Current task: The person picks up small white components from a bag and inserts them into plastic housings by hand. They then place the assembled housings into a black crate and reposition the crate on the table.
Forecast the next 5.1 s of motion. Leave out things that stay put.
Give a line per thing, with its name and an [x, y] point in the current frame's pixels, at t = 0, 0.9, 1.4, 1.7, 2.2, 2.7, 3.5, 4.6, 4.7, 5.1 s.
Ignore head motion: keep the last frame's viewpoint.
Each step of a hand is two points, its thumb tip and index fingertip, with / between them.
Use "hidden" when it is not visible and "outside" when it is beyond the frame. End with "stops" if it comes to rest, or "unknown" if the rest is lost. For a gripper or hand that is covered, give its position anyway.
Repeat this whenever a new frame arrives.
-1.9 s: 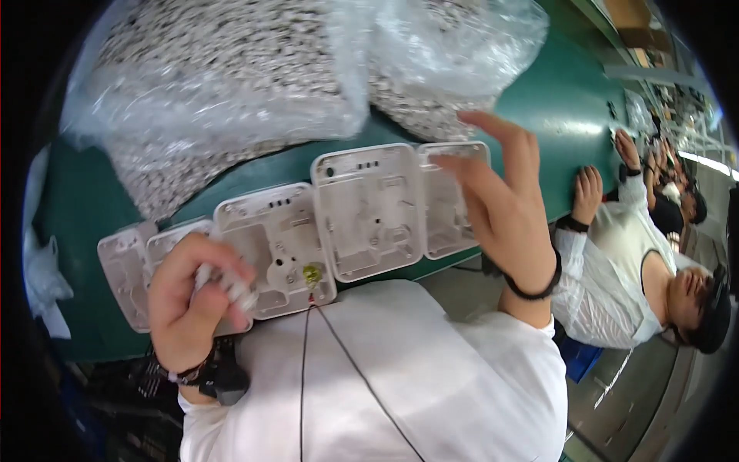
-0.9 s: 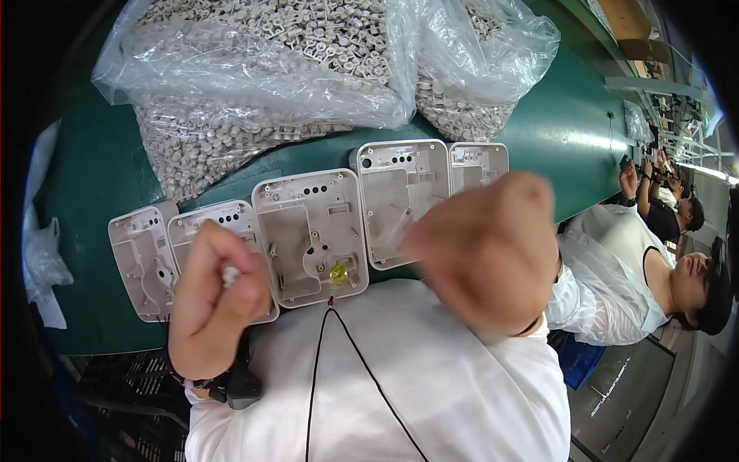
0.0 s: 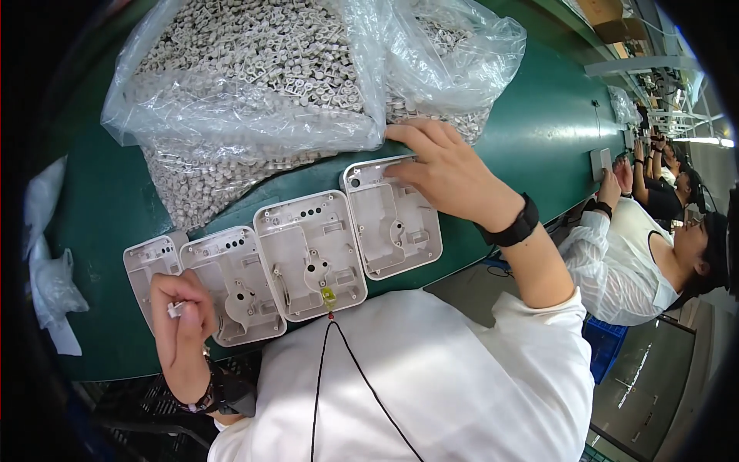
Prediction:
white plastic housing: [150, 271] [150, 271] [221, 270] [289, 212] stops
white plastic housing: [236, 286] [236, 286] [311, 264] [383, 211] stops
white plastic housing: [311, 255] [311, 255] [384, 234] [448, 205] [456, 195] stops
white plastic housing: [393, 219] [541, 156] [537, 152] stops
handful of small white components: [177, 308] hidden hidden [222, 262] [398, 259] [379, 252] hidden [342, 273] [332, 290] [323, 296]
left hand: [184, 299]/[189, 301] [119, 287]/[121, 295] [169, 279]/[170, 287] [228, 254]/[223, 258] [411, 275]/[401, 231] [376, 254]/[372, 223] [403, 270]/[385, 253] [358, 301]/[315, 280] [360, 322]/[315, 291] [353, 342]/[301, 298]
right hand: [408, 185]/[398, 174] [514, 188]/[530, 154] [424, 246]/[413, 216] [474, 205]/[472, 173] [420, 275]/[429, 241] [402, 267]/[413, 245] [466, 234]/[476, 228] [375, 288]/[363, 277] [363, 296]/[353, 285] [362, 305]/[364, 298]

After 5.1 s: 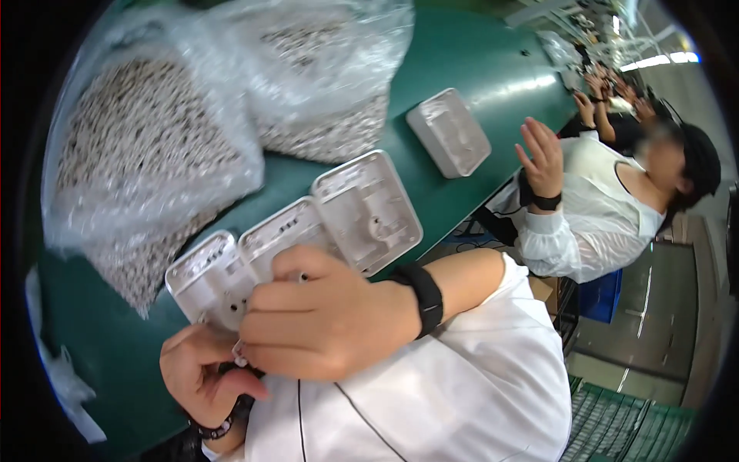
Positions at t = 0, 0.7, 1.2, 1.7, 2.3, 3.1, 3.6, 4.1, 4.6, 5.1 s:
white plastic housing: [449, 133] [449, 133] [449, 133] [449, 133] [449, 133] [459, 136] [471, 98] [499, 108] stops
handful of small white components: [240, 352] [358, 276] [288, 291] [179, 353] hidden hidden hidden [372, 311] [235, 313] [141, 302]
small white plastic component: hidden hidden hidden hidden [431, 106] [417, 127] [442, 91] hidden hidden hidden
left hand: [280, 387]/[229, 355] [379, 302]/[339, 269] [318, 298]/[307, 275] [190, 346]/[190, 339] [358, 244]/[351, 235] [418, 172]/[432, 160] [417, 179]/[442, 132] [373, 327]/[364, 302] [245, 299]/[244, 277] [155, 309]/[128, 310]
right hand: [276, 353]/[272, 348] [398, 287]/[392, 278] [355, 142]/[341, 132] [286, 59]/[278, 56] [446, 88]/[442, 80] [441, 123]/[432, 120] [492, 82]/[469, 81] [393, 314]/[392, 311] [329, 282]/[320, 277] [307, 226]/[305, 219]

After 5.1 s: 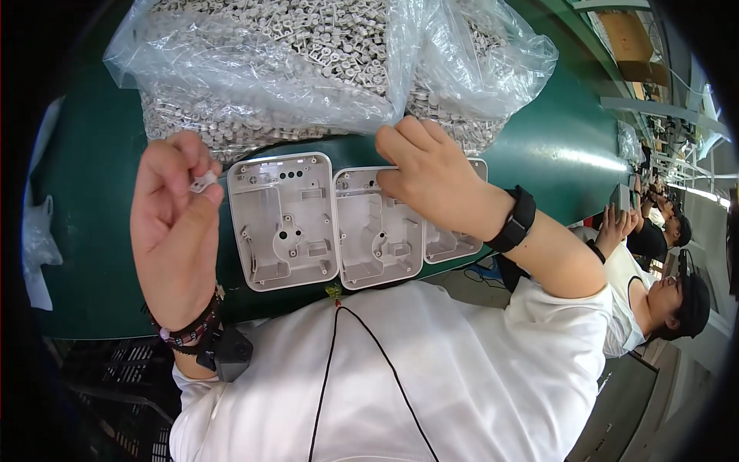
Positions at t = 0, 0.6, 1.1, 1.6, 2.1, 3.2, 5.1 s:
white plastic housing: [453, 237] [453, 237] [453, 237] [453, 237] [453, 237] [459, 202] hidden
handful of small white components: [203, 181] [219, 196] hidden hidden hidden hidden hidden
left hand: [216, 198]/[180, 183] [234, 213]/[202, 180] [279, 242]/[241, 174] [227, 212]/[203, 146] [256, 215]/[240, 178] [249, 243]/[229, 198] outside
right hand: [398, 191]/[400, 184] [400, 189]/[397, 180] [302, 249]/[265, 226] [239, 220]/[225, 213] [310, 180]/[318, 174] [423, 244]/[434, 215] unknown

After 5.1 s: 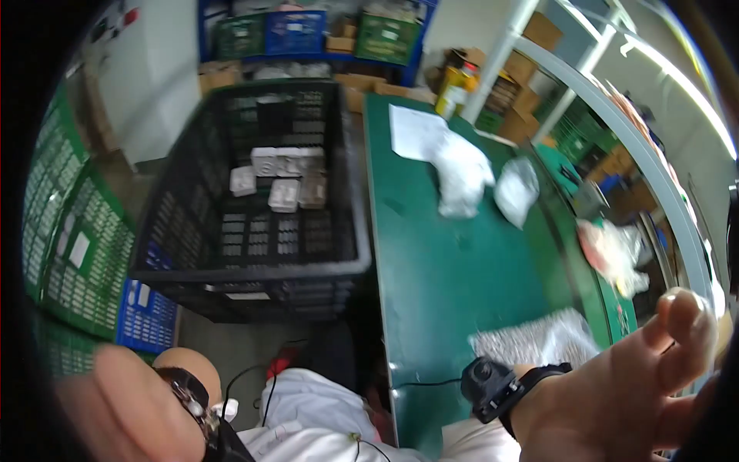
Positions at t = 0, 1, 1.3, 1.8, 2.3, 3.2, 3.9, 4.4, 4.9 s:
white plastic housing: [284, 194] [284, 194] [284, 194] [280, 208] [269, 168] [478, 406] outside outside hidden
white plastic housing: [313, 191] [313, 191] [313, 191] [305, 204] [301, 189] [430, 446] outside outside hidden
right hand: [618, 351]/[631, 334] [430, 149]/[429, 145] [387, 157]/[382, 155] [372, 162]/[368, 162] [389, 165]/[386, 165] [440, 438]/[447, 434] outside outside [392, 327]/[403, 293]

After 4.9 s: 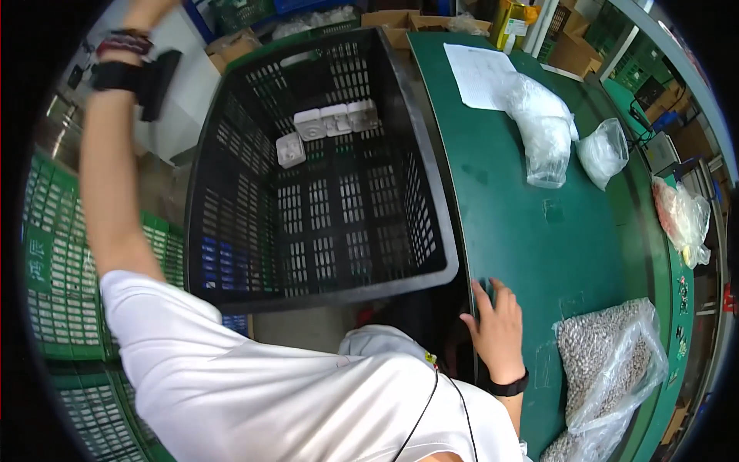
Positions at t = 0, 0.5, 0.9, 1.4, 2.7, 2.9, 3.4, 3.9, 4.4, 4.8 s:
white plastic housing: [363, 114] [363, 114] [363, 114] [363, 114] [363, 114] [363, 114] [391, 233] [366, 182] [552, 261] [607, 355]
black plastic crate: [318, 179] [318, 179] [325, 172] [320, 187] [326, 214] [320, 203] [334, 203] stops
right hand: [470, 319]/[482, 284] [458, 331]/[472, 286] [434, 200]/[448, 183] [433, 225]/[435, 210] [440, 200]/[450, 180] [425, 190]/[436, 169] [462, 226]/[472, 181] [543, 372]/[542, 364] [484, 332]/[556, 290] [541, 409]/[579, 410]

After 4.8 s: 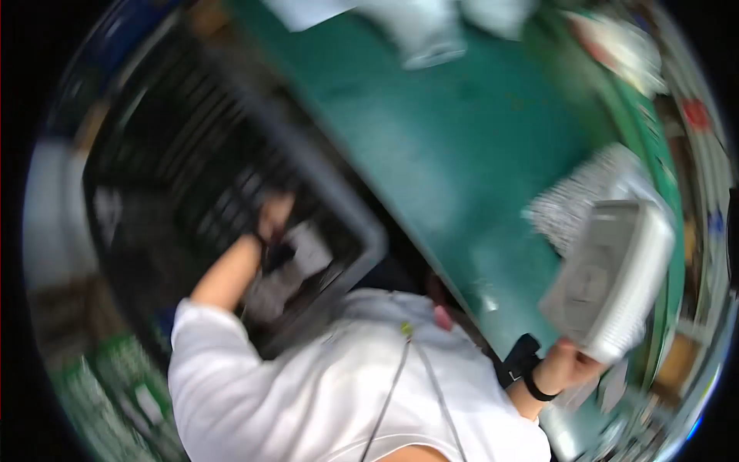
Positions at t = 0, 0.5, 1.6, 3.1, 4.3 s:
white plastic housing: [610, 277] [579, 338] [570, 364] [565, 374] [565, 374]
white plastic housing: [308, 247] hidden [560, 330] [557, 341] [557, 341]
black plastic crate: [225, 196] [225, 196] [225, 196] [212, 241] [224, 252]
left hand: [290, 191]/[286, 182] outside [584, 303]/[581, 313] [356, 287]/[324, 254] [256, 271]/[248, 264]
right hand: [549, 340]/[594, 326] [517, 365]/[530, 364] [532, 369]/[542, 359] [475, 328]/[476, 306] [461, 318]/[475, 277]

